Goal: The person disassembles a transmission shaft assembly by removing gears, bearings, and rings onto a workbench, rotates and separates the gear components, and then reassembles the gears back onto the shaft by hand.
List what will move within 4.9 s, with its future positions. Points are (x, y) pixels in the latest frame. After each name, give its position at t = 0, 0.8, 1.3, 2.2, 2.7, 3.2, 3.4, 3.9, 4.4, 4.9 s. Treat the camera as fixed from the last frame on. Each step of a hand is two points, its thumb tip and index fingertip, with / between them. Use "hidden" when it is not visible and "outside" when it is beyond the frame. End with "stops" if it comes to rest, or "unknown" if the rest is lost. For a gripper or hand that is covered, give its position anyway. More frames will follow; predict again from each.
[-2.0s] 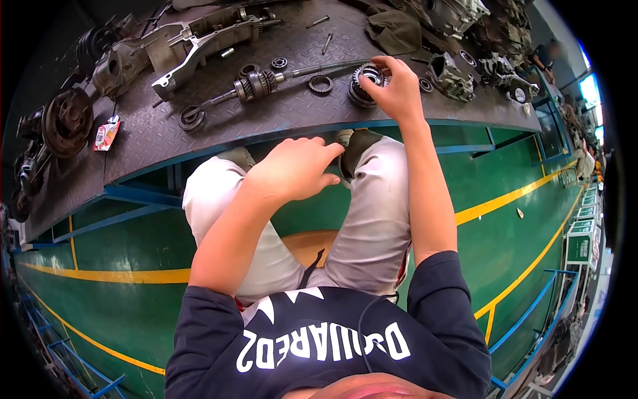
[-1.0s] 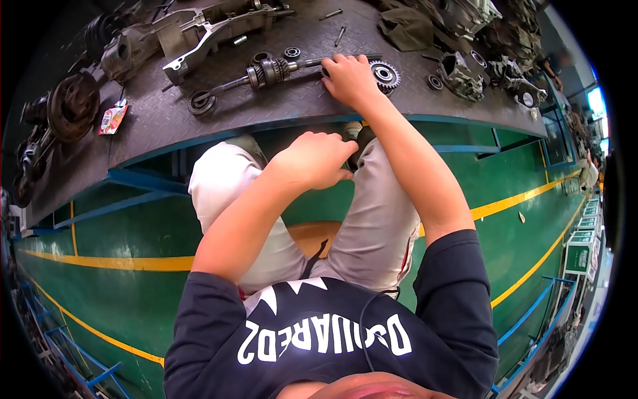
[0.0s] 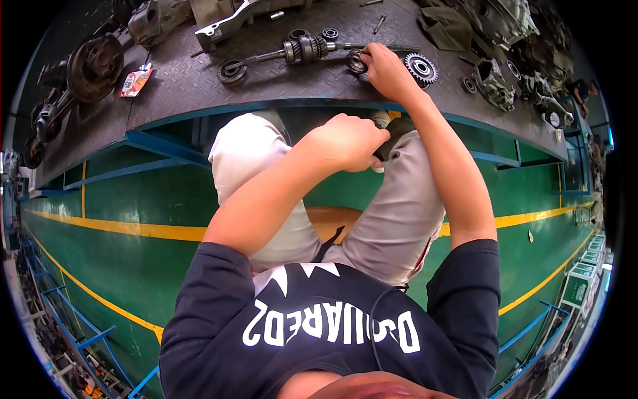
long splined transmission shaft with gears: (319, 48) (319, 48) (319, 48) (319, 48) (319, 48) (319, 48) (319, 48) (319, 48) (325, 46) (343, 45)
left hand: (374, 166)/(377, 143) (370, 138)/(373, 111) unknown
right hand: (363, 56)/(367, 55) (367, 53)/(366, 39) unknown

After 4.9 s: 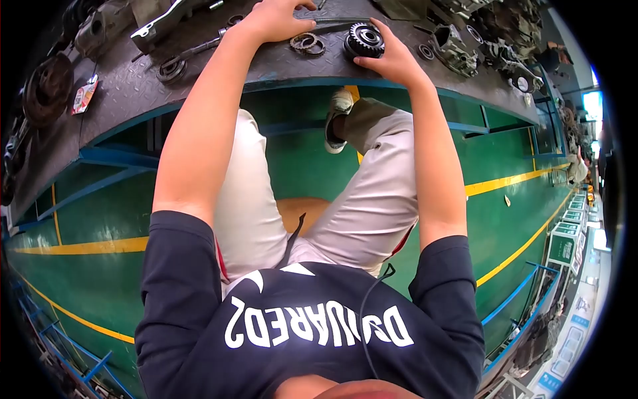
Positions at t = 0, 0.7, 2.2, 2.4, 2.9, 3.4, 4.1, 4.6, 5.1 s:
long splined transmission shaft with gears: (284, 24) (279, 23) (260, 28) (262, 27) (257, 28) (263, 29) (270, 28) stops
left hand: (309, 25)/(309, 4) (286, 23)/(283, 5) (258, 7)/outside (258, 8)/outside (257, 12)/outside (261, 16)/(253, 14) (277, 29)/(268, 17) (276, 33)/(267, 20) (275, 35)/(266, 21)
right hand: (354, 59)/(370, 18) (346, 56)/(364, 20) (346, 53)/(357, 15) (346, 56)/(358, 12) (344, 58)/(352, 18) (345, 55)/(354, 19) (347, 57)/(355, 20) stops

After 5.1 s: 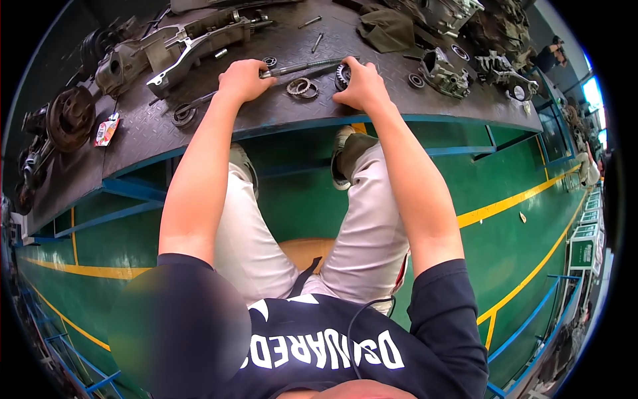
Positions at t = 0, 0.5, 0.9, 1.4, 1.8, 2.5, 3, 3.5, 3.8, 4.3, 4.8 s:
long splined transmission shaft with gears: (269, 74) (268, 76) (269, 75) (269, 75) (269, 75) (269, 71) (274, 81) (269, 83) (266, 84) (261, 69) (254, 26)
large toothed gear with hub: (345, 77) (345, 77) (345, 77) (345, 77) (348, 74) (367, 78) (396, 79) (390, 79) (383, 77) (381, 39) hidden
left hand: (273, 82)/(264, 69) (273, 83)/(263, 71) (273, 83)/(263, 71) (273, 83)/(263, 70) (275, 83)/(263, 72) (274, 79)/(260, 72) (273, 86)/(264, 77) (272, 89)/(262, 81) (270, 91)/(260, 80) (263, 78)/(251, 65) (264, 34)/(247, 26)
right hand: (337, 96)/(346, 62) (336, 97)/(345, 61) (336, 97)/(345, 62) (335, 96)/(345, 62) (335, 92)/(348, 61) (352, 74)/(369, 61) (398, 66)/(397, 69) (380, 71)/(388, 62) (373, 71)/(380, 58) (362, 44)/(374, 19) unknown

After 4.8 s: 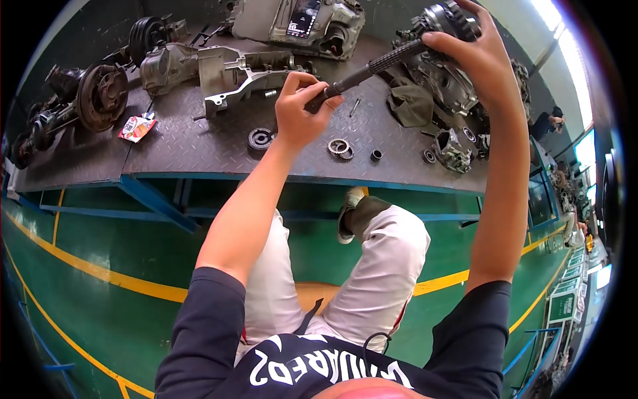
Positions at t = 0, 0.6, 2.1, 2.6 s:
long splined transmission shaft with gears: (334, 90) (322, 77) (279, 57) (256, 33)
large toothed gear with hub: (448, 25) outside (275, 45) (260, 50)
left hand: (341, 100)/(328, 87) (331, 85)/(316, 74) (298, 74)/(262, 55) (285, 73)/(252, 51)
right hand: (425, 37)/(450, 4) (384, 13)/outside (269, 63)/(270, 19) (308, 50)/(312, 30)

